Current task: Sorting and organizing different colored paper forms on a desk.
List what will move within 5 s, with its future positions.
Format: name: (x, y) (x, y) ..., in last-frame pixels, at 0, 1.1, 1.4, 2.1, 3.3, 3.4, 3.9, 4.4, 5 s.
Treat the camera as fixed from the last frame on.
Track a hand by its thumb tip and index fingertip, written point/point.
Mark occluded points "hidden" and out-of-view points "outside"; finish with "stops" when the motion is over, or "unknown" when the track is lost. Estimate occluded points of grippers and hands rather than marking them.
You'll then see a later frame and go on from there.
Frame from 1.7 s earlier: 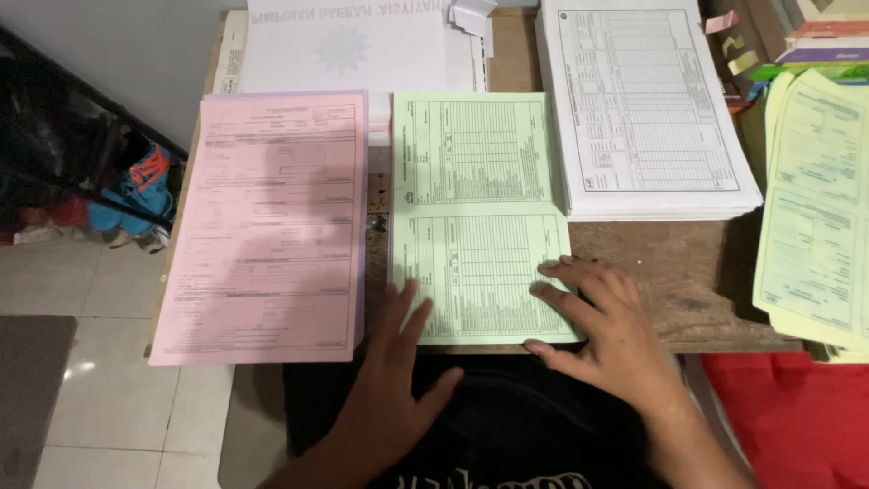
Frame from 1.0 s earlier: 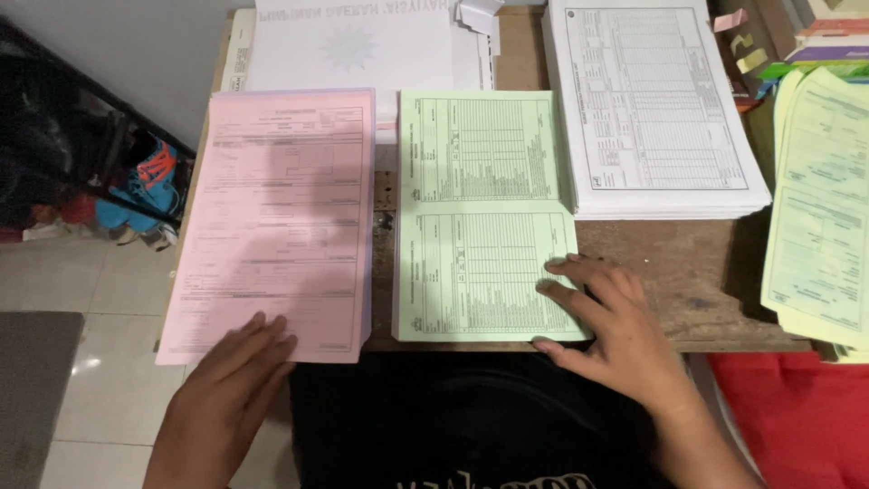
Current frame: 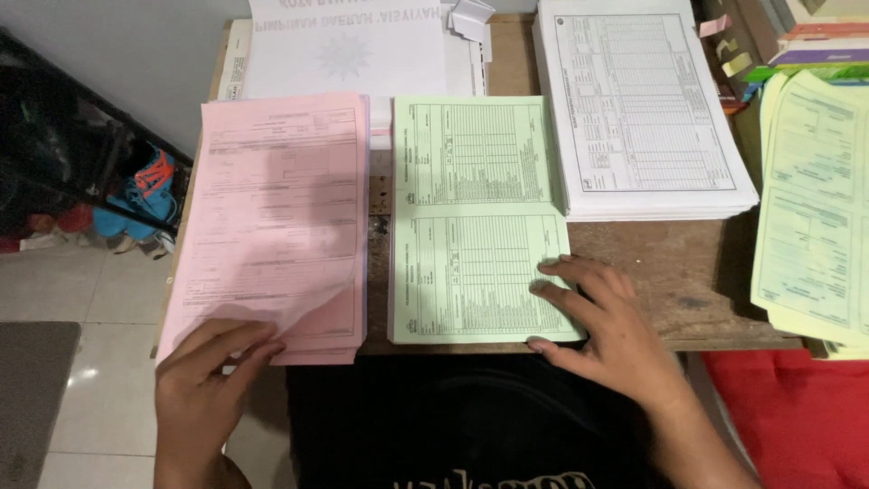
pink paper form: (274, 221) (282, 218) (366, 204) (469, 221) (477, 213) stops
left hand: (273, 345)/(273, 332) (289, 319)/(302, 300) (398, 336)/(418, 318) (500, 374)/(520, 340) (472, 338)/(443, 283) (475, 340)/(440, 281) (468, 337)/(433, 282) stops
right hand: (531, 346)/(531, 292) (532, 345)/(532, 292) (532, 346)/(531, 291) (550, 359)/(530, 297) (561, 329)/(554, 298) (565, 334)/(554, 299) (591, 277)/(585, 262) (576, 220)/(555, 201) (578, 218)/(563, 197)

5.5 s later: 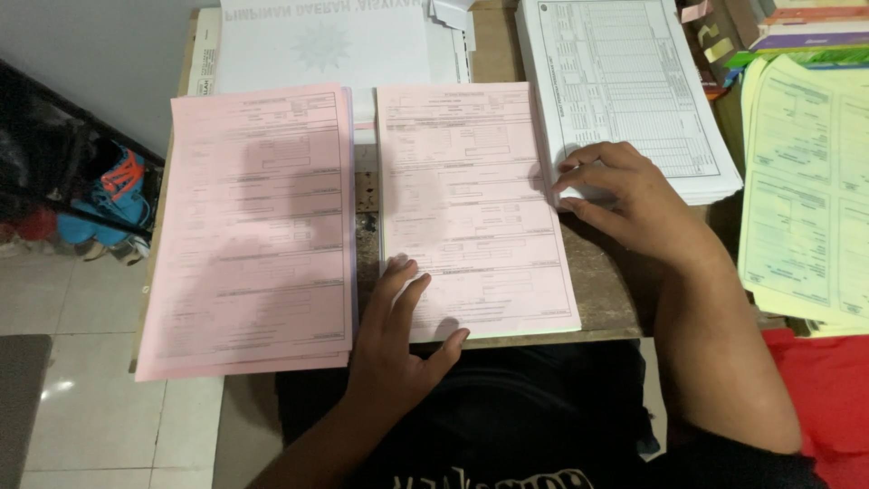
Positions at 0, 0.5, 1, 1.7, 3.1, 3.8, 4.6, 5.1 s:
white paper form: (625, 87) (625, 87) (625, 87) (625, 87) (625, 90) (598, 126) (465, 214) (453, 219)
left hand: (461, 326)/(429, 281) (453, 322)/(430, 281) (455, 323)/(430, 280) (454, 323)/(430, 281) (454, 323)/(429, 280) (453, 322)/(427, 279) (455, 360)/(381, 271) (459, 360)/(368, 271)
right hand: (569, 208)/(555, 189) (581, 205)/(557, 189) (583, 199)/(558, 188) (576, 204)/(551, 195) (575, 196)/(574, 178) (547, 212)/(555, 217) (439, 318)/(432, 299) (457, 248)/(431, 217)

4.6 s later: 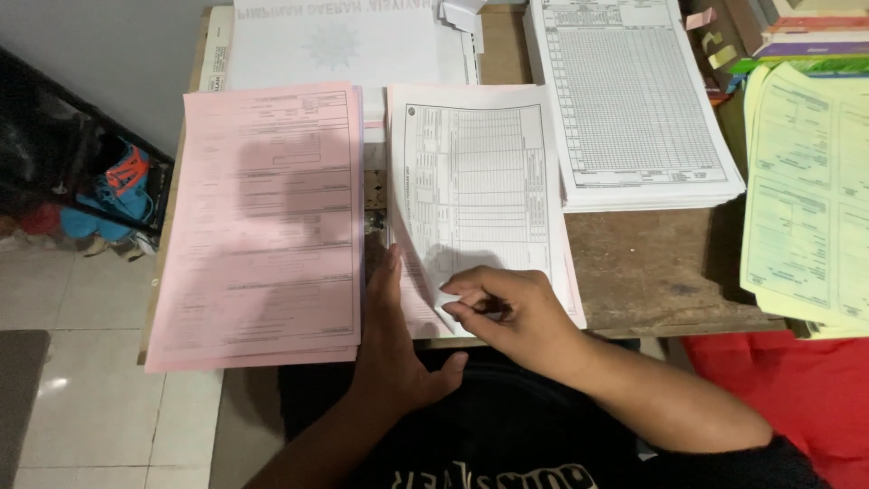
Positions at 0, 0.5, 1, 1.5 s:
left hand: (466, 353)/(394, 264) (468, 354)/(382, 264) (468, 337)/(412, 271) (477, 339)/(417, 269)
right hand: (450, 312)/(443, 293) (470, 242)/(445, 212) (481, 120)/(468, 76) (498, 104)/(457, 73)

